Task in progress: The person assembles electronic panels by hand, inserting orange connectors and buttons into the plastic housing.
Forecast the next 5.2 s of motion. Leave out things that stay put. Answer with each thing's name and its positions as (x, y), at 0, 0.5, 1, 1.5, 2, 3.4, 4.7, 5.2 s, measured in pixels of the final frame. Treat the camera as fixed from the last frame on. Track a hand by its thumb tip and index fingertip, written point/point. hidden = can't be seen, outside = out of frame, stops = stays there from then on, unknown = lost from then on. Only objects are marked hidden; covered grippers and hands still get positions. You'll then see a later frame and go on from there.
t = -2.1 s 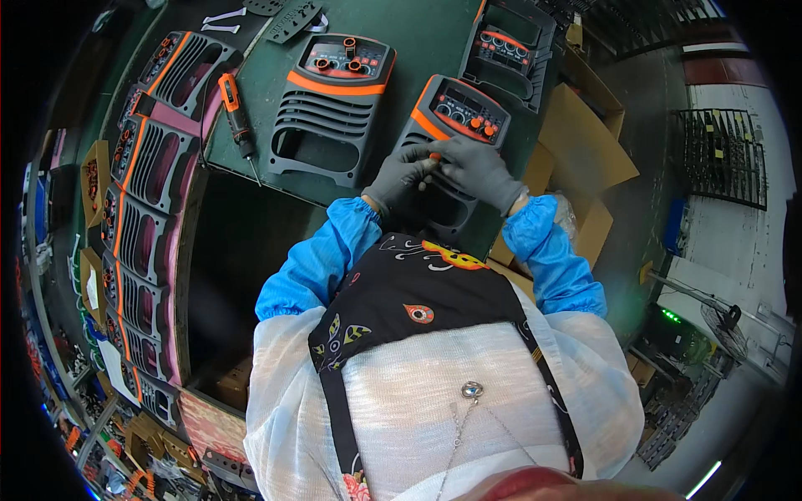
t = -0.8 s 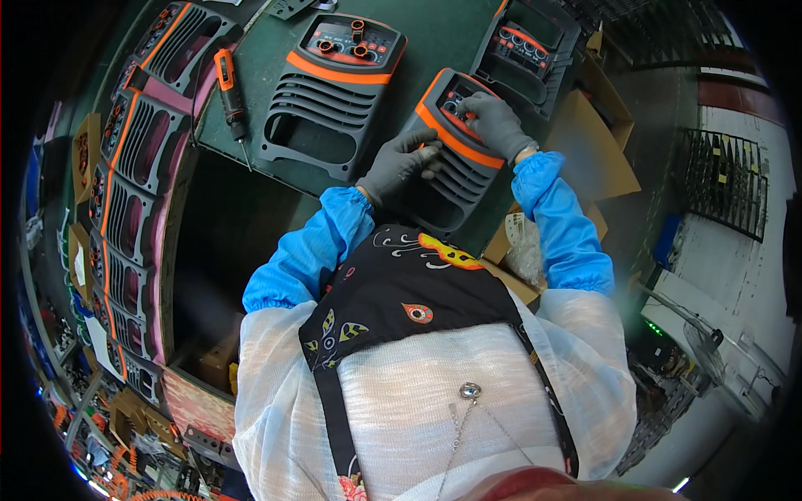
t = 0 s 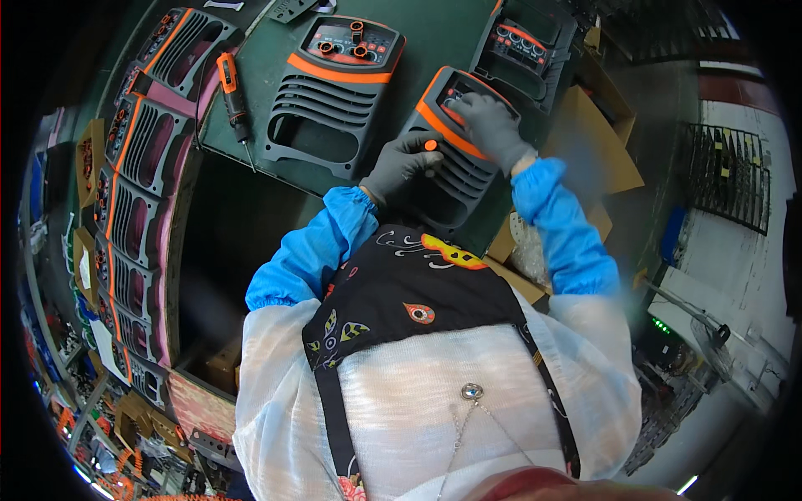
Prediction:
orange and black knob: (431, 145) (461, 109) (451, 102) (451, 106) (446, 105) (456, 103) (456, 103) hidden
bunch of orange and black knobs: (350, 44) (350, 44) (350, 44) (350, 44) (350, 44) (350, 44) hidden (255, 50)
orange and black knob: hidden hidden hidden hidden hidden (374, 59) hidden (393, 57)
left hand: (437, 158)/(440, 140) (447, 167)/(451, 147) (444, 171)/(447, 154) (441, 176)/(447, 157) (440, 175)/(448, 158) (344, 54)/(348, 37) (371, 58)/(385, 47) (241, 46)/(264, 30)
right hand: (464, 115)/(456, 105) (464, 117)/(462, 104) (454, 101)/(443, 94) (457, 105)/(447, 99) (451, 104)/(444, 100) (376, 72)/(380, 48) (391, 131)/(389, 121) (387, 63)/(382, 47)

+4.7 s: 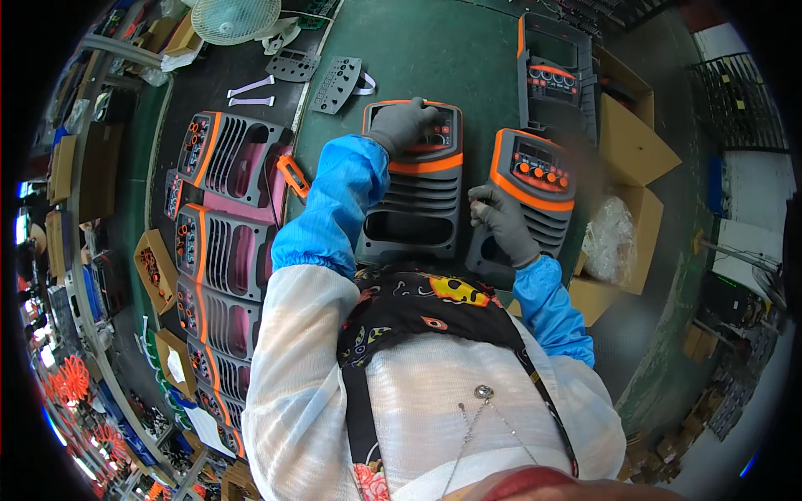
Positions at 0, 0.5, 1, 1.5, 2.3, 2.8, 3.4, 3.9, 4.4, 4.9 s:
bunch of orange and black knobs: hidden (339, 168) (392, 192) (411, 200) (413, 187) (397, 191) (399, 181) (404, 176) stops
left hand: (428, 132)/(436, 118) (315, 160)/(334, 141) (378, 180)/(399, 173) (408, 185)/(425, 188) (404, 181)/(416, 168) (414, 190)/(415, 167) (403, 181)/(410, 164) (408, 177)/(416, 164) stops
right hand: (476, 206)/(469, 196) (451, 141)/(441, 126) (449, 139)/(436, 128) (449, 141)/(437, 131) (436, 154)/(421, 137) (441, 133)/(430, 124) (436, 131)/(423, 128) (437, 137)/(427, 128) (433, 136)/(430, 134) (426, 137)/(413, 133)

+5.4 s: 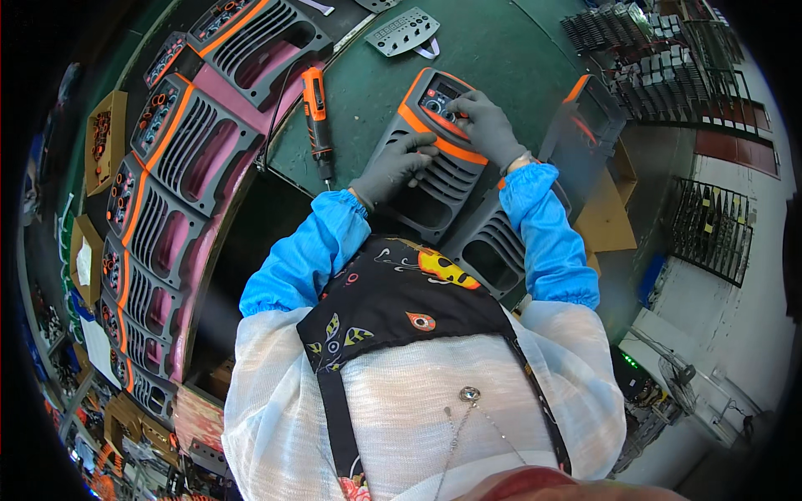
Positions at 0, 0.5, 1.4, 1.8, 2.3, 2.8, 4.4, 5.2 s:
bunch of orange and black knobs: (425, 148) (417, 145) (428, 145) (431, 127) (434, 105) (434, 109) hidden hidden
left hand: (428, 155)/(434, 141) (422, 144)/(430, 138) (425, 146)/(435, 138) (429, 148)/(435, 159) (435, 155)/(441, 166) (437, 159)/(441, 170) (242, 57)/(225, 43) (262, 3)/outside
right hand: (461, 121)/(452, 109) (456, 119)/(445, 109) (444, 118)/(436, 111) (442, 131)/(432, 116) (441, 104)/(429, 98) (439, 109)/(429, 105) (443, 113)/(448, 97) (459, 126)/(467, 114)

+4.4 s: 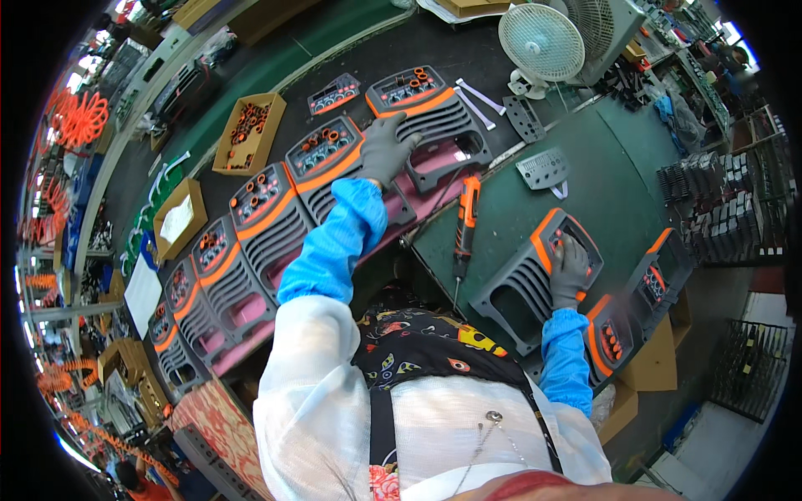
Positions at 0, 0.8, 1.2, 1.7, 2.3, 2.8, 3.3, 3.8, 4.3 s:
gray and orange panel housing: (429, 125) (429, 125) (429, 125) (429, 125) (427, 134) (437, 126) (431, 108) stops
bunch of orange and black knobs: (415, 80) hidden hidden (402, 82) (435, 164) (430, 159) (439, 125) (433, 121) (440, 121)
orange and black knob: hidden hidden hidden hidden hidden hidden (443, 100) (436, 87) (454, 76)
left hand: (419, 139)/(406, 117) (434, 90)/(429, 83) (440, 89)/(430, 84) (396, 65)/(409, 76) (435, 145)/(456, 160) (428, 138)/(445, 160) (438, 105)/(456, 125) (436, 98)/(452, 118) (441, 116)/(453, 114)
right hand: (558, 248)/(565, 235) (567, 262)/(574, 252) (567, 263)/(573, 254) (489, 121)/(489, 103) (476, 157)/(481, 130) (476, 155)/(488, 136) (455, 120)/(437, 101) (442, 104)/(431, 92) (460, 87)/(450, 80)

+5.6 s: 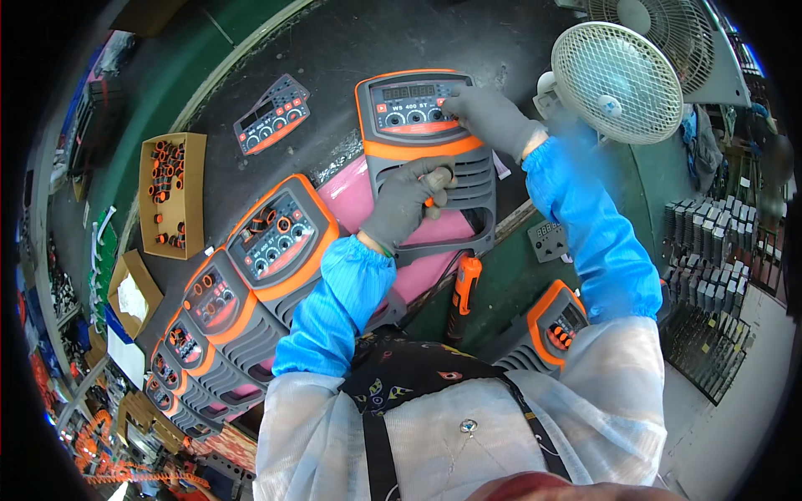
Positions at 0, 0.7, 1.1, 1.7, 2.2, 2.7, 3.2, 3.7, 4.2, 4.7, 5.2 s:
bunch of orange and black knobs: (434, 190) (422, 189) (415, 189) (417, 188) (416, 185) (413, 190) (403, 205) (410, 200) (417, 196) (422, 191) (415, 183)
orange and black knob: hidden hidden hidden hidden hidden (420, 171) (421, 118) (421, 110) (415, 116) (415, 119) hidden
left hand: (443, 169)/(452, 164) (445, 170)/(448, 170) (429, 184)/(436, 161) (433, 182)/(438, 160) (431, 178)/(438, 158) (426, 170)/(441, 170) (422, 170)/(439, 158) (437, 191)/(451, 173) (444, 197)/(457, 185) (439, 194)/(450, 177) (428, 190)/(439, 169)
right hand: (459, 114)/(444, 107) (441, 179)/(421, 156) (450, 112)/(433, 101) (448, 118)/(437, 106) (449, 119)/(440, 110) (444, 165)/(413, 143) (435, 121)/(418, 108) (433, 111)/(416, 103) (432, 118)/(418, 109) (429, 118)/(418, 111) (433, 133)/(405, 114)

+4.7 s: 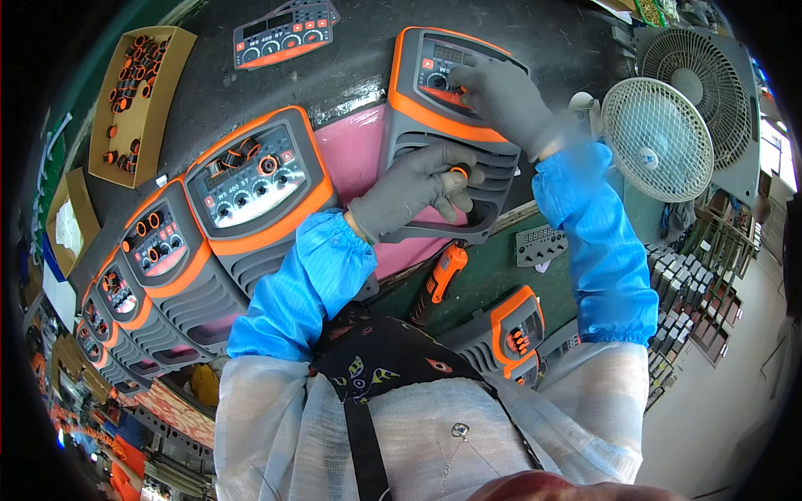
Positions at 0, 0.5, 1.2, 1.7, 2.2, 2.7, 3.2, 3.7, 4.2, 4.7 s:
bunch of orange and black knobs: (459, 173) (451, 161) (442, 81) (439, 82) hidden hidden hidden (448, 81) (448, 81) hidden
bunch of orange and black knobs: (248, 157) (248, 157) (248, 157) (248, 157) (248, 157) (248, 157) (233, 195) (221, 234) (212, 271) (212, 277)
orange and black knob: hidden hidden hidden hidden hidden (262, 172) (266, 167) (274, 167) (282, 168) (290, 168)
left hand: (461, 177)/(472, 161) (446, 167)/(461, 148) (455, 160)/(465, 157) (458, 164)/(467, 158) (454, 161)/(463, 155) (252, 205)/(248, 162) (266, 151)/(272, 120) (263, 150)/(273, 126) (184, 250)/(208, 240) (189, 247)/(219, 253)
right hand: (468, 92)/(457, 80) (477, 111)/(457, 80) (454, 88)/(434, 71) (450, 87)/(431, 76) (436, 83)/(423, 73) (450, 77)/(444, 73) (288, 158)/(287, 135) (312, 187)/(301, 166) (329, 187)/(323, 163) (324, 155)/(300, 137)

